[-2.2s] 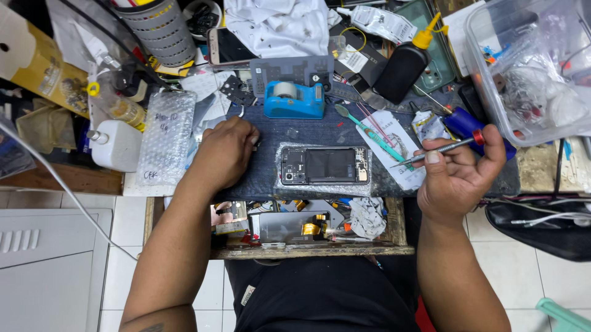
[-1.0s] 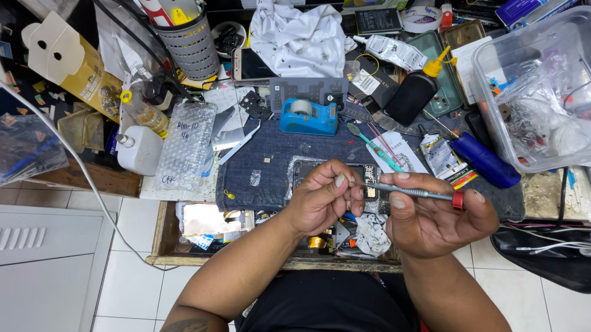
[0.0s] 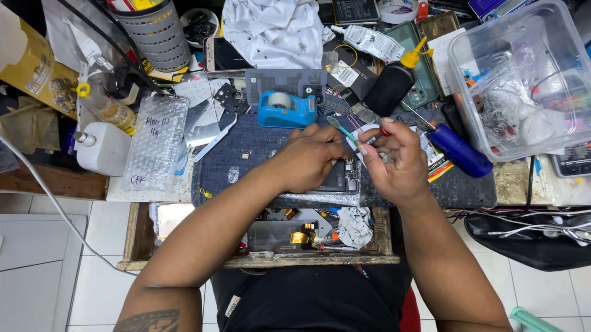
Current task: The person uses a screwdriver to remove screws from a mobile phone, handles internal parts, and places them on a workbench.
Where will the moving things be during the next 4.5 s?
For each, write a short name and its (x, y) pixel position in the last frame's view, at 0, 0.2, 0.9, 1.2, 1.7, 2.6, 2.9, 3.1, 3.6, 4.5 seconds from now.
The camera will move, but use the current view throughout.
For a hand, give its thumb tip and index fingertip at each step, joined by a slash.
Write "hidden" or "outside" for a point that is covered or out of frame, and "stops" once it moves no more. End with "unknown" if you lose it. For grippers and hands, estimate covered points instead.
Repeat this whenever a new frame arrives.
silver precision screwdriver with red cap: (371, 140) (366, 141) (362, 143) (360, 145) (359, 141) (365, 143) (364, 139) (360, 140) stops
left hand: (329, 166)/(347, 160) (333, 166)/(347, 160) (328, 166)/(345, 159) (330, 164)/(344, 159) (232, 129)/(239, 120) (239, 144)/(238, 144) (246, 134)/(236, 136) (251, 143)/(248, 146) (298, 162)/(294, 160) (318, 146)/(320, 152)
right hand: (363, 147)/(386, 121) (360, 148)/(378, 124) (356, 150)/(373, 127) (356, 150)/(370, 127) (349, 149)/(368, 128) (354, 149)/(376, 126) (354, 147)/(376, 123) (355, 149)/(369, 122) (348, 150)/(369, 122) (349, 149)/(369, 124)

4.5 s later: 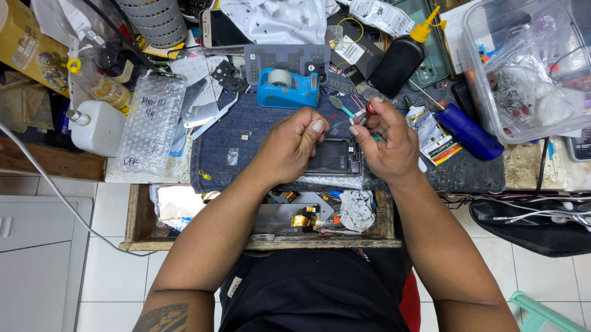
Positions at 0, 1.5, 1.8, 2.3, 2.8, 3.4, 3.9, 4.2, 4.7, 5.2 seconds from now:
silver precision screwdriver with red cap: (363, 119) (365, 116) (374, 121) (390, 141) (382, 142) (380, 126) (378, 122) (375, 125) (377, 121) (383, 116)
left hand: (323, 123)/(324, 130) (333, 142)/(333, 135) (340, 154)/(333, 148) (341, 155)/(339, 147) (343, 157)/(340, 149) (343, 146)/(356, 141) (344, 138)/(353, 136) (345, 138)/(353, 135) (348, 144)/(353, 136) (348, 144)/(352, 138)
right hand: (355, 128)/(377, 101) (353, 128)/(379, 94) (361, 130)/(392, 97) (374, 151)/(428, 127) (370, 151)/(415, 129) (371, 135)/(399, 107) (369, 130)/(393, 103) (367, 133)/(389, 109) (365, 129)/(392, 101) (371, 128)/(402, 96)

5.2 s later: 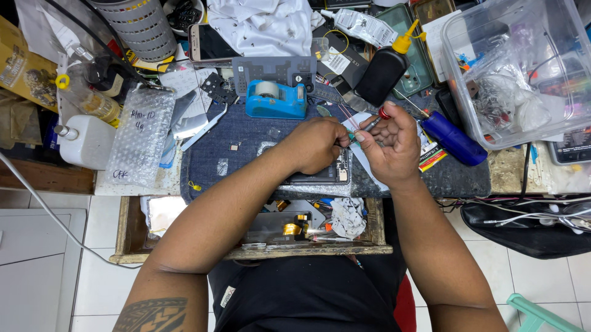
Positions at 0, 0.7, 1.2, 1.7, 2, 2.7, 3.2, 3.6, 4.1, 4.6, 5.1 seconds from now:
silver precision screwdriver with red cap: (370, 124) (364, 130) (361, 131) (369, 126) (371, 126) (355, 135) (354, 134) (392, 127) (416, 142) (410, 169) (400, 170)
left hand: (338, 153)/(341, 146) (337, 153)/(342, 146) (339, 152)/(341, 146) (338, 151)/(343, 145) (339, 151)/(342, 145) (339, 152)/(340, 147) (340, 149)/(342, 146) (342, 146)/(341, 146) (316, 140)/(312, 139) (336, 164)/(340, 178) (340, 166)/(347, 177)
right hand: (359, 136)/(387, 105) (356, 139)/(377, 112) (357, 140)/(371, 112) (363, 135)/(385, 106) (365, 136)/(387, 106) (353, 144)/(361, 119) (351, 145)/(358, 118) (387, 133)/(423, 106) (411, 145)/(449, 125) (402, 175)/(463, 156) (393, 177)/(454, 165)

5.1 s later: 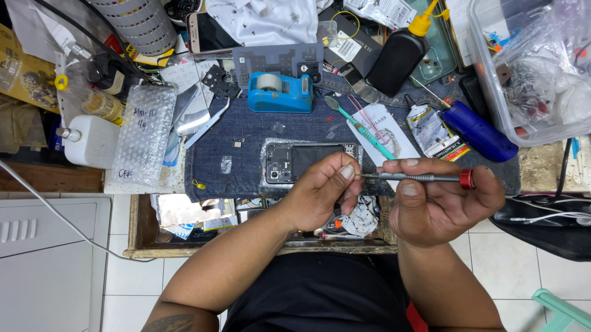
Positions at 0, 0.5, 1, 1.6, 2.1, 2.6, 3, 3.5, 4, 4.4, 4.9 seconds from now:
silver precision screwdriver with red cap: (418, 177) (405, 166) (404, 129) (462, 125) (463, 130) (472, 131) (468, 131) (468, 134) (452, 130) (444, 124) (436, 161)
green toothbrush: (363, 131) (363, 131) (363, 131) (363, 131) (363, 131) (363, 131) (363, 131) (380, 129) (362, 121) stops
left hand: (351, 168)/(359, 180) (355, 161)/(355, 162) (361, 157)/(360, 149) (338, 133)/(341, 129) (359, 131)/(362, 126) (345, 137)/(348, 131) (361, 132)/(355, 131) (364, 119)/(358, 112) (340, 169)/(338, 159) (344, 175)/(343, 169) (355, 181)/(353, 170)
right hand: (410, 184)/(481, 174) (388, 175)/(452, 158) (387, 141)/(445, 111) (448, 126)/(516, 106) (445, 133)/(510, 116) (455, 132)/(522, 112) (450, 133)/(516, 113) (457, 136)/(522, 116) (438, 136)/(505, 110) (441, 126)/(450, 119) (424, 166)/(498, 138)

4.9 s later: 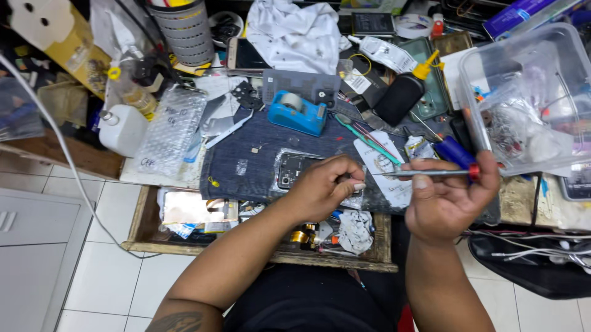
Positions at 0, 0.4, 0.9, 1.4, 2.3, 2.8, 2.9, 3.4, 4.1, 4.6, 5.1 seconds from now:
silver precision screwdriver with red cap: (430, 172) (423, 186) (419, 188) (400, 162) (378, 154) (368, 140) (369, 138) (381, 145) (382, 152) (383, 158) (398, 153)
left hand: (360, 185)/(359, 176) (363, 183)/(366, 179) (362, 184)/(363, 181) (354, 173)/(365, 164) (342, 167)/(359, 163) (361, 158)/(359, 152) (363, 158)/(360, 154) (371, 164)/(368, 152) (383, 159)/(383, 149) (260, 140)/(263, 132) (262, 140)/(263, 139)
right hand: (421, 177)/(481, 157) (415, 189)/(475, 178) (409, 192)/(469, 176) (394, 169)/(423, 145) (374, 160)/(387, 136) (365, 149)/(373, 114) (366, 146)/(372, 115) (367, 152)/(383, 133) (326, 132)/(338, 103) (380, 163)/(395, 139) (386, 159)/(414, 139)

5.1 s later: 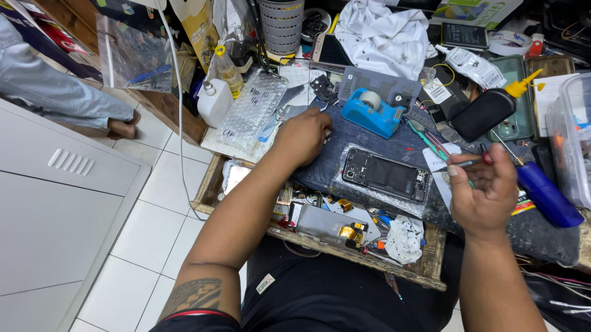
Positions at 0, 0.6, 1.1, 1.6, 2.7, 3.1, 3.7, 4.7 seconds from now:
silver precision screwdriver with red cap: (467, 163) (513, 186) (519, 189) (494, 209) (494, 194) (468, 172) (466, 177) (499, 192)
left hand: (326, 130)/(326, 130) (330, 130)/(326, 124) (354, 137)/(358, 134) (418, 177)/(426, 187) (432, 184)/(435, 185) (402, 180)/(430, 181) (411, 182)/(425, 180) (419, 170)/(416, 161)
right hand: (453, 168)/(490, 150) (499, 190)/(558, 179) (506, 191)/(571, 181) (472, 210)/(566, 216) (475, 197)/(550, 196) (455, 176)/(494, 158) (454, 182)/(494, 165) (481, 195)/(540, 184)

